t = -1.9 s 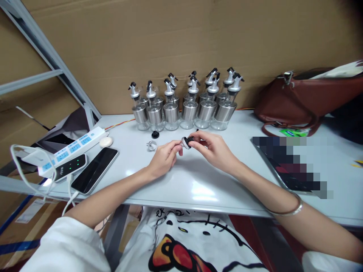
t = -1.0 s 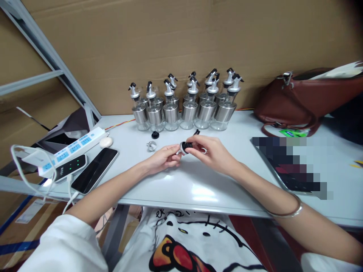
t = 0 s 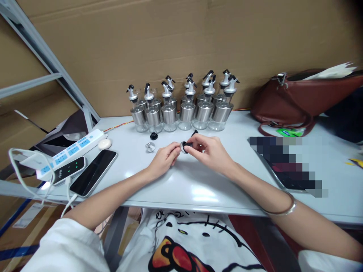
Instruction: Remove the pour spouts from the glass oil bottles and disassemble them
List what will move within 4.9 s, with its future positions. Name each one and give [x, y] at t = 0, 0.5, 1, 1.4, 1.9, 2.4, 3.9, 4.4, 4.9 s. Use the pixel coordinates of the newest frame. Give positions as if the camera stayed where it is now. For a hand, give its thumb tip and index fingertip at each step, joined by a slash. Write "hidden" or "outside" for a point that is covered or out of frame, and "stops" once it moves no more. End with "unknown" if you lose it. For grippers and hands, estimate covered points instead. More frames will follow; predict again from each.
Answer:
silver pour spout with black stopper: [184, 147] [178, 149] [179, 148] [179, 150] [179, 151] [180, 151] [181, 156] [179, 144] [181, 149]
left hand: [181, 148]/[182, 153] [185, 155]/[186, 145] [183, 152]/[183, 145] [184, 153]/[185, 148] [183, 156]/[187, 149] [182, 157]/[188, 150] [180, 163]/[189, 152] [181, 149]/[180, 139] [186, 156]/[188, 145]
right hand: [184, 147]/[188, 149] [181, 153]/[182, 150] [184, 150]/[181, 145] [184, 153]/[180, 146] [184, 155]/[177, 147] [184, 156]/[176, 148] [185, 161]/[189, 158] [195, 140]/[188, 135] [199, 143]/[193, 138]

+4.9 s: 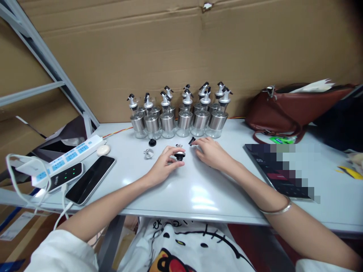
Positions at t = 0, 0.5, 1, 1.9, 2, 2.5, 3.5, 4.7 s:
silver pour spout with black stopper: [179, 156] [175, 154] [175, 155] [178, 155] [178, 155] [178, 156] [177, 155] [189, 143]
black spout lever: [192, 144] [191, 148] [193, 152] [181, 150] [181, 150] [181, 151] [177, 148] [194, 134]
left hand: [184, 163]/[186, 152] [181, 160]/[182, 152] [181, 158]/[179, 156] [182, 162]/[182, 146] [182, 162]/[181, 146] [183, 163]/[182, 149] [182, 163]/[176, 147] [147, 76]/[151, 86]
right hand: [196, 150]/[191, 145] [195, 153]/[192, 156] [196, 153]/[194, 153] [185, 155]/[186, 158] [185, 155]/[186, 158] [183, 157]/[186, 159] [178, 156]/[180, 153] [190, 141]/[189, 140]

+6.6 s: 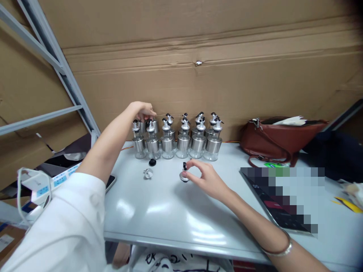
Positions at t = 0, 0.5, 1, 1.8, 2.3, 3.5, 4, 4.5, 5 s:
silver pour spout with black stopper: [184, 175] [186, 172] [186, 172] [183, 177] [184, 173] [203, 159] [201, 163] [194, 160] [193, 166]
black spout lever: [185, 165] [187, 164] [187, 164] [183, 169] [185, 166] [213, 153] [213, 153] [199, 149] [201, 152]
steel-sleeved glass bottle: [153, 127] [123, 101] [143, 143] [152, 143] [151, 145] [179, 186] [185, 184] [191, 185] [190, 186]
open steel-sleeved glass bottle: [141, 128] [102, 99] [127, 141] [138, 145] [137, 147] stops
glass oil bottle with spout: [139, 144] [139, 144] [141, 136] [143, 125] hidden [144, 138] stops
glass oil bottle with spout: [153, 144] [153, 144] [153, 144] [158, 132] [156, 137] stops
left hand: [157, 119]/[151, 123] [122, 72]/[108, 77] [148, 131]/[136, 137] [155, 133]/[147, 139] [150, 135]/[148, 137] [192, 174]/[177, 167] [195, 208]/[186, 172] [196, 212]/[197, 187] [196, 211]/[197, 182]
right hand: [183, 171]/[185, 172] [186, 168]/[187, 169] [185, 170]/[188, 172] [182, 174]/[185, 176] [185, 170]/[187, 172] [206, 159]/[202, 152] [210, 162]/[209, 160] [201, 168]/[195, 161] [186, 177]/[196, 165]

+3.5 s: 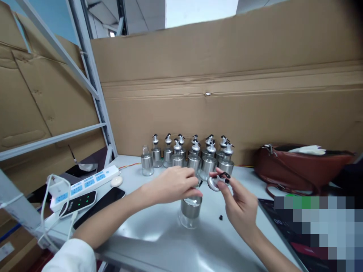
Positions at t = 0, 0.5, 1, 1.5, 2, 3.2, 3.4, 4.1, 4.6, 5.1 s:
silver pour spout with black stopper: [216, 182] [212, 185] [204, 182] [203, 187] [201, 192] [205, 188] [182, 153] [164, 144] stops
black spout lever: [225, 177] [223, 176] [209, 172] [210, 175] [208, 180] [211, 180] [185, 146] [165, 139] [166, 142] [166, 142]
steel-sleeved glass bottle: [191, 208] [195, 206] [202, 208] [200, 209] [199, 213] [196, 205] [179, 171] [165, 163] stops
silver spout body: [158, 192] [158, 192] [158, 192] [158, 192] [158, 192] [158, 192] [158, 192] [158, 192] [158, 192] [166, 196]
left hand: [204, 196]/[189, 188] [208, 237]/[197, 195] [208, 242]/[209, 213] [209, 241]/[209, 207] [209, 243]/[209, 202] [205, 226]/[198, 196] [183, 181]/[177, 169] [167, 165]/[162, 155] [159, 171]/[162, 162] [165, 181]/[161, 186]
right hand: [218, 182]/[214, 175] [222, 186]/[221, 183] [213, 191]/[207, 183] [198, 200]/[208, 187] [200, 198]/[205, 199] [203, 200]/[216, 188] [218, 193]/[229, 180] [211, 191]/[216, 180] [225, 183]/[225, 174] [230, 179]/[226, 172]

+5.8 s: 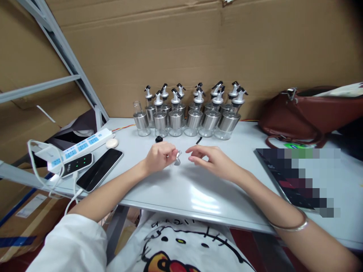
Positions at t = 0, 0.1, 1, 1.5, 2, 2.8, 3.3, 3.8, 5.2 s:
silver spout body: [177, 158] [178, 161] [187, 158] [188, 161] [187, 161] [189, 159] stops
small black spout cap: [218, 167] [218, 167] [218, 167] [218, 167] [208, 161] [195, 152] hidden hidden hidden
left hand: [177, 150]/[167, 158] [180, 156]/[169, 163] [195, 179]/[193, 166] [189, 169]/[190, 166] [193, 173]/[190, 167] [194, 173]/[191, 166] [193, 176]/[192, 168] stops
right hand: [190, 157]/[186, 155] [188, 160]/[180, 155] [191, 156]/[191, 159] [214, 159]/[212, 163] [210, 161]/[209, 164] [195, 152]/[194, 154] [193, 155]/[189, 157] [195, 153]/[189, 157] [194, 155]/[189, 152]

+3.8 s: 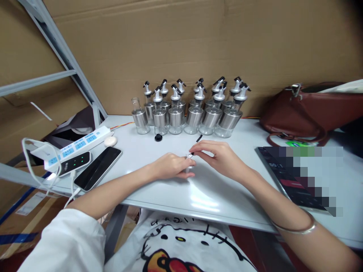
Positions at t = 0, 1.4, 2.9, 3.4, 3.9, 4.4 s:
silver spout body: [189, 158] [190, 157] [190, 148] [189, 149] [197, 138] [193, 141]
black round stopper: [158, 138] [158, 138] [159, 137] [161, 137] [176, 139] [181, 145]
left hand: [194, 175]/[192, 167] [194, 176]/[192, 167] [157, 133]/[157, 134] [159, 136]/[159, 136] [171, 135]/[171, 140] [179, 140]/[177, 148]
right hand: [196, 151]/[189, 155] [195, 153]/[189, 150] [197, 144]/[193, 142] [195, 146]/[193, 143] [204, 138]/[207, 137] [200, 142]/[202, 140]

